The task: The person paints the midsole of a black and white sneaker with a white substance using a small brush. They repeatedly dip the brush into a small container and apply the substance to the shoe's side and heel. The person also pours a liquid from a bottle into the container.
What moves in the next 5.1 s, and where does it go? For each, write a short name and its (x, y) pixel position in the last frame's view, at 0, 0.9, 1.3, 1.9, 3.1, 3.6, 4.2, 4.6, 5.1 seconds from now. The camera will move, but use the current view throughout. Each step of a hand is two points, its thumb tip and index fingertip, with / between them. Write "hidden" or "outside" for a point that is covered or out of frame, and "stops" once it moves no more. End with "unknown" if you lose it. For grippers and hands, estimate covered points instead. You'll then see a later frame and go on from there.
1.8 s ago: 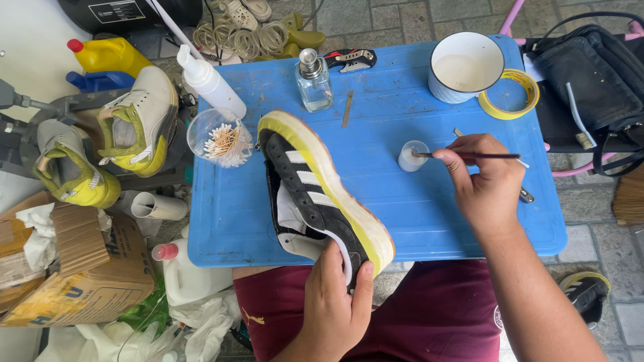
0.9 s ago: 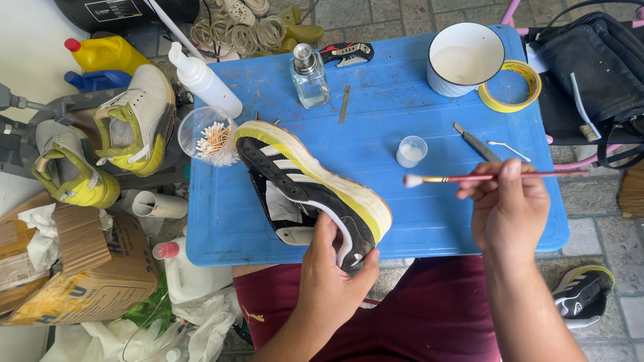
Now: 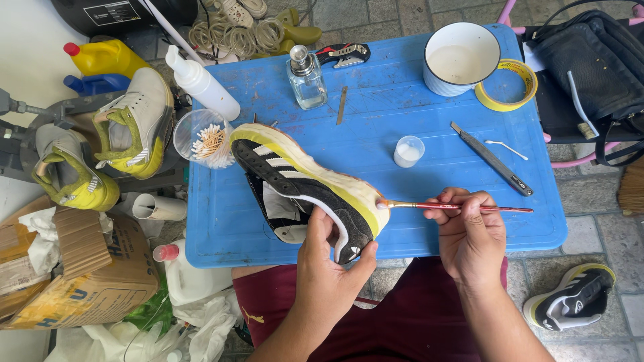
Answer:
black sneaker with white stripes and yellow tape: (307, 189) (317, 200) (316, 198) (316, 198) (316, 200) (316, 209) stops
small red-handled paintbrush: (455, 206) (469, 193) (480, 217) (481, 221) (507, 224) (509, 187) (498, 197) (503, 213) (488, 211)
left hand: (375, 246)/(336, 195) (395, 260)/(355, 223) (395, 253)/(354, 220) (398, 252)/(355, 221) (396, 249)/(351, 209) (402, 258)/(362, 234) stops
right hand: (475, 201)/(461, 208) (486, 187)/(473, 193) (501, 213)/(487, 224) (494, 220)/(488, 226) (520, 226)/(511, 219) (497, 183)/(495, 186) (504, 191)/(494, 198) (504, 210)/(499, 207) (490, 212)/(487, 206)

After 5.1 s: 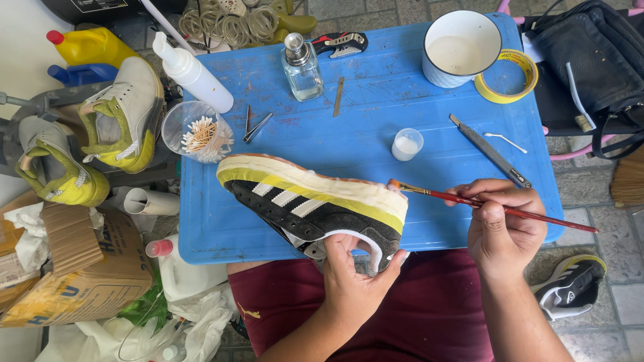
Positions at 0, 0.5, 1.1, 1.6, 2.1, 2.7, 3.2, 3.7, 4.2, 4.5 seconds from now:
black sneaker with white stripes and yellow tape: (314, 205) (314, 205) (314, 205) (313, 203) (315, 200) (315, 195) stops
small red-handled paintbrush: (491, 206) (483, 202) (492, 208) (529, 187) (444, 127) (501, 140) (484, 193) (482, 200) (476, 198) (472, 193)
left hand: (403, 254)/(360, 227) (403, 254)/(360, 227) (404, 256)/(360, 227) (402, 251)/(353, 225) (404, 249)/(358, 223) (402, 245)/(355, 211) (402, 233)/(351, 194) stops
right hand: (493, 207)/(489, 201) (489, 203)/(484, 201) (494, 207)/(491, 205) (518, 177)/(526, 177) (417, 128)/(445, 132) (518, 124)/(510, 130) (507, 188)/(492, 193) (508, 199)/(493, 200) (502, 195)/(488, 200) (498, 190)/(487, 196)

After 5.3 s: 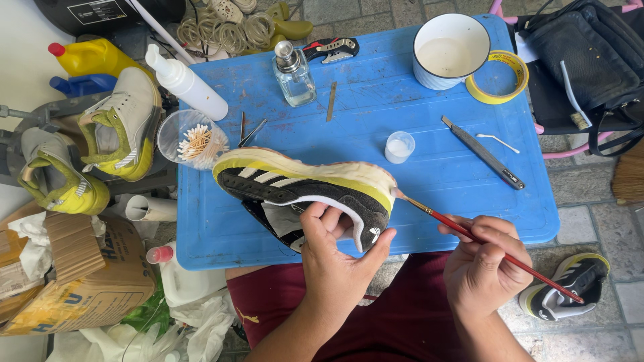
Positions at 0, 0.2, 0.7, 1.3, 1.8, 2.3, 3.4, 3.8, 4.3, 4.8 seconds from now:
black sneaker with white stripes and yellow tape: (305, 195) (304, 195) (304, 196) (307, 197) (311, 209) (309, 209) (299, 210) (313, 209) stops
small red-handled paintbrush: (485, 244) (481, 250) (486, 232) (500, 202) (463, 149) (464, 125) (459, 192) (458, 200) (452, 202) (449, 193)
left hand: (392, 233)/(339, 197) (391, 233)/(338, 197) (392, 234)/(337, 196) (386, 234)/(336, 202) (396, 258)/(354, 214) (393, 243)/(351, 200) (386, 221)/(362, 221) (389, 226)/(370, 226) (389, 231)/(371, 227) (394, 236)/(374, 221)
right hand: (493, 252)/(476, 232) (486, 257)/(479, 237) (496, 235)/(483, 227) (513, 200)/(503, 193) (431, 145)/(445, 141) (437, 118)/(442, 133) (489, 184)/(462, 191) (487, 196)/(464, 198) (478, 196)/(457, 199) (476, 186)/(453, 191)

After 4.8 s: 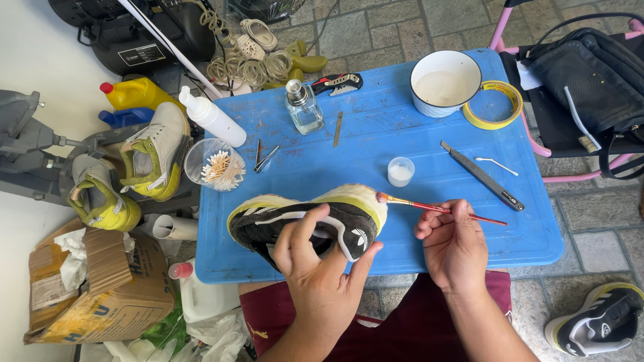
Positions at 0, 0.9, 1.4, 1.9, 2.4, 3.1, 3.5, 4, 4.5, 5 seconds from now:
black sneaker with white stripes and yellow tape: (305, 223) (305, 225) (304, 225) (306, 224) (307, 224) (288, 223) (280, 231) (280, 233) (288, 222) (289, 216)
small red-handled paintbrush: (442, 210) (462, 221) (463, 225) (464, 227) (470, 222) (480, 188) (435, 164) (457, 152) (444, 193) (437, 216)
left hand: (380, 248)/(362, 234) (381, 245)/(360, 235) (381, 246)/(361, 235) (382, 245)/(363, 234) (383, 246)/(364, 237) (360, 225)/(334, 208) (351, 236)/(328, 224) (354, 249)/(331, 233) (355, 248)/(335, 227) (356, 236)/(338, 214)
right hand: (467, 204)/(445, 209) (473, 218)/(465, 220) (481, 220)/(466, 229) (482, 221)/(468, 227) (490, 217)/(472, 221) (466, 174)/(465, 184) (407, 160)/(428, 167) (455, 133)/(451, 153) (467, 178)/(444, 192) (455, 209)/(441, 212)

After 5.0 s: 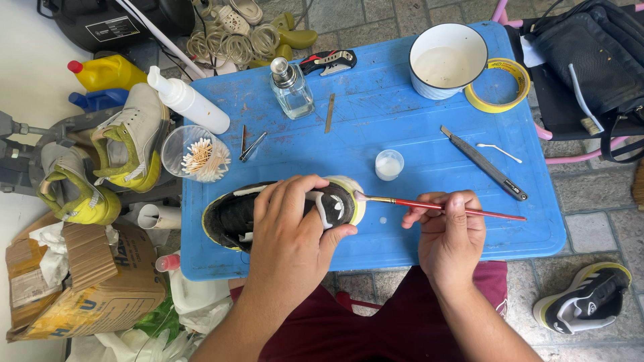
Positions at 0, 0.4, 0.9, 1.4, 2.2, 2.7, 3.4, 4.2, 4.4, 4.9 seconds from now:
black sneaker with white stripes and yellow tape: (283, 212) (281, 211) (275, 218) (273, 216) (275, 215) (273, 212) (275, 210) (276, 213) (276, 208) (270, 217)
small red-handled paintbrush: (441, 207) (434, 209) (478, 192) (436, 150) (436, 178) (433, 192) (427, 225) (433, 230) (426, 251) (472, 201)
left hand: (357, 232)/(337, 208) (351, 218)/(331, 196) (354, 217)/(330, 200) (341, 216)/(317, 206) (334, 217)/(316, 204) (328, 205)/(308, 196) (330, 201)/(316, 188) (334, 198)/(318, 187) (335, 195)/(314, 187) (326, 193)/(302, 183)
right hand: (460, 200)/(445, 203) (460, 202)/(441, 208) (474, 179)/(467, 186) (410, 140)/(426, 156) (458, 158)/(437, 175) (451, 183)/(437, 188) (441, 223)/(434, 224) (441, 228)/(438, 230) (428, 253)/(432, 245) (460, 186)/(463, 196)

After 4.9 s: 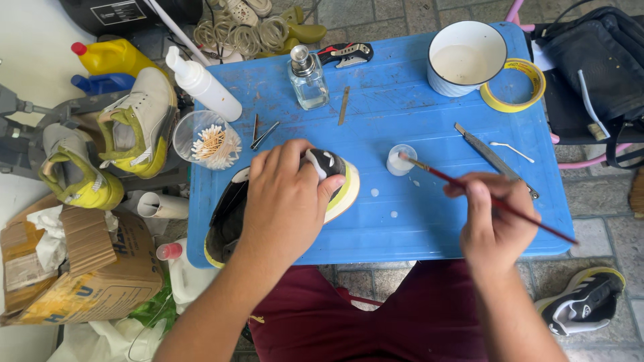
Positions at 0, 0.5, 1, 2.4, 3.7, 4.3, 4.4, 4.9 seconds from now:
black sneaker with white stripes and yellow tape: (282, 204) (274, 209) (273, 206) (269, 197) (257, 196) (262, 186) (263, 182) (270, 174)
small red-handled paintbrush: (486, 198) (446, 148) (476, 127) (412, 235) (433, 143) (491, 151) (486, 155) (436, 195)
left hand: (341, 182)/(316, 172) (356, 182)/(326, 175) (337, 204)/(320, 173) (297, 203)/(282, 187) (279, 213)/(265, 190) (274, 200)/(260, 180) (273, 196)/(259, 176) (274, 190)/(261, 172)
right hand: (475, 183)/(477, 193) (421, 139)/(442, 145) (456, 111)/(461, 135) (406, 229)/(416, 227) (412, 138)/(432, 146) (505, 128)/(489, 148) (506, 135)/(483, 147) (442, 186)/(439, 189)

